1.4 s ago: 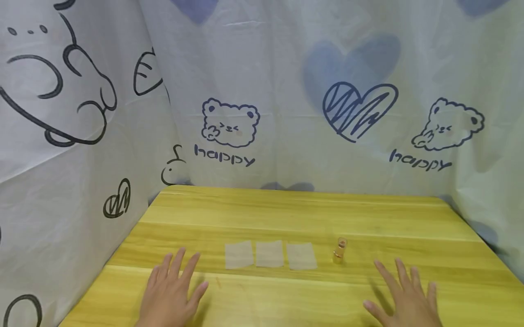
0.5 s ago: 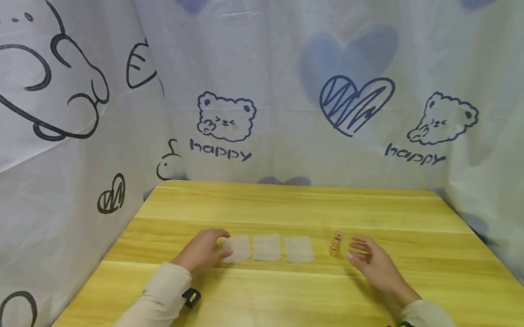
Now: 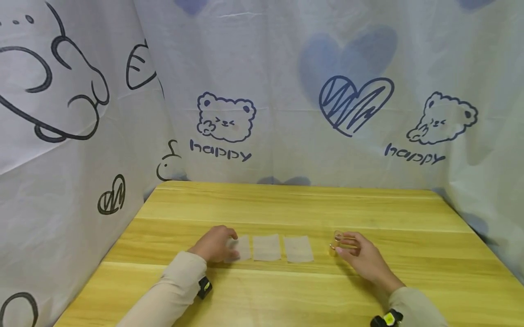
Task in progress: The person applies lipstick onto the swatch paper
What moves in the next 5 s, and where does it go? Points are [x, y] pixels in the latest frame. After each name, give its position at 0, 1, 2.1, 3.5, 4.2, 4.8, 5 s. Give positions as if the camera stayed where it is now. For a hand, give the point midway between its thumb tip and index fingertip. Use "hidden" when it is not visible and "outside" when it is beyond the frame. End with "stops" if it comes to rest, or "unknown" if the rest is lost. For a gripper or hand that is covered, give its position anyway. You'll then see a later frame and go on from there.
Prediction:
red lipstick tube: [335, 248] [336, 248] [336, 239] [319, 247] [307, 254] [300, 259] [298, 261]
clear pink lipstick cap: [337, 238] [338, 239] [337, 228] [310, 240] [295, 252] [287, 259] [285, 260]
left hand: [238, 244] [237, 247] [237, 248] [259, 241] [276, 248] [280, 254] [281, 255]
right hand: [332, 236] [328, 240] [327, 232] [307, 240] [296, 249] [289, 254] [287, 255]

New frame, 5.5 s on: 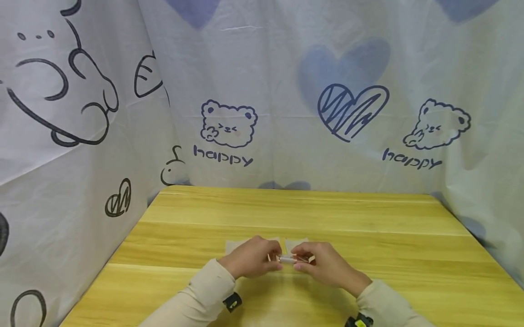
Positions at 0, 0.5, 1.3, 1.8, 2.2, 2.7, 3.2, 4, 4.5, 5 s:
red lipstick tube: [296, 260] [294, 262] [304, 259] [306, 256] [307, 252] [307, 248] [307, 248] [307, 249] [304, 247] [300, 244]
clear pink lipstick cap: [283, 259] [281, 261] [276, 259] [275, 258] [274, 256] [271, 263] [272, 269] [269, 279] stops
left hand: [279, 258] [281, 263] [273, 258] [272, 257] [272, 257] [270, 264] [268, 272] [268, 276] [277, 262] [283, 243]
right hand: [288, 256] [287, 259] [298, 256] [300, 251] [300, 248] [299, 246] [299, 244] [299, 244] [297, 245] [293, 241]

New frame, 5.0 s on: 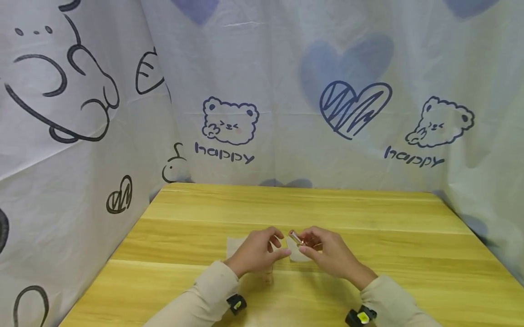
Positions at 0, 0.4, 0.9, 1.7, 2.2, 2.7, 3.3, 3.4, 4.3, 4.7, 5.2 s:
red lipstick tube: [301, 242] [300, 240] [300, 236] [299, 233] [297, 229] [296, 230] [295, 230] [295, 230] [295, 222] [292, 220] [288, 224]
left hand: [284, 241] [287, 227] [287, 220] [287, 219] [289, 216] [293, 220] [289, 221] [287, 220] [255, 221] [248, 227] [236, 247]
right hand: [294, 239] [294, 236] [293, 234] [294, 230] [296, 226] [299, 226] [298, 226] [296, 226] [297, 219] [293, 217] [288, 220]

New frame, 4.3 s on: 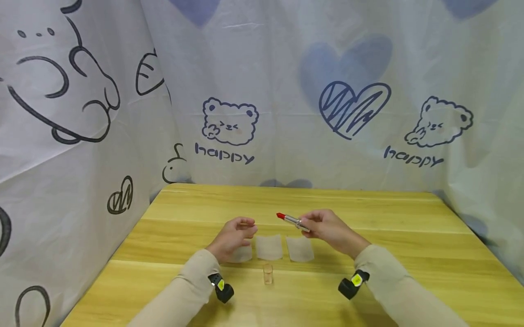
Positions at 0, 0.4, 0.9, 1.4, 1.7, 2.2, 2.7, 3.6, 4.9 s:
red lipstick tube: [295, 222] [292, 220] [288, 224] [283, 228] [278, 230] [269, 231] [262, 233] [258, 236] [256, 247]
left hand: [255, 222] [248, 227] [236, 247] stops
right hand: [296, 219] [293, 217] [288, 220] [283, 224] [278, 225] [268, 227] [261, 229] [257, 230] [257, 240]

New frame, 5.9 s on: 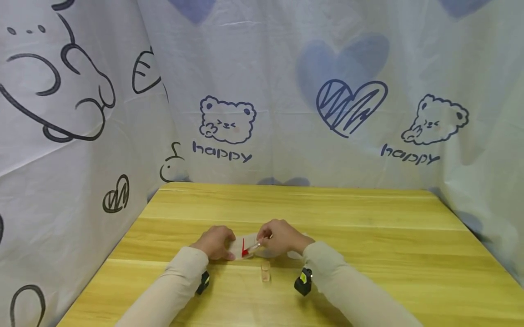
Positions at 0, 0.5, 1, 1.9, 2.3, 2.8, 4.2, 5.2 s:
red lipstick tube: [256, 245] [261, 241] [270, 237] [282, 233] [284, 232] [283, 232] [278, 231] [277, 235]
left hand: [235, 245] [234, 244] [230, 242] [248, 236] [241, 240] [232, 242] [259, 243] [258, 245]
right hand: [257, 239] [262, 233] [269, 227] [280, 225] [281, 226] [279, 227] [275, 226] [275, 230]

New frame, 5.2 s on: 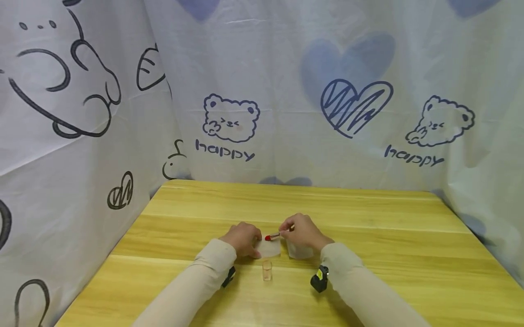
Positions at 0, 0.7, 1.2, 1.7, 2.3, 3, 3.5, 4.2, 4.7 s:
red lipstick tube: [279, 234] [281, 245] [284, 240] [294, 235] [306, 230] [310, 232] [310, 232] [313, 247] [313, 244]
left hand: [260, 245] [259, 244] [259, 245] [266, 239] [283, 239] [287, 249] stops
right hand: [277, 229] [281, 237] [283, 233] [292, 228] [303, 224] [306, 226] [307, 227] [311, 238] [310, 237]

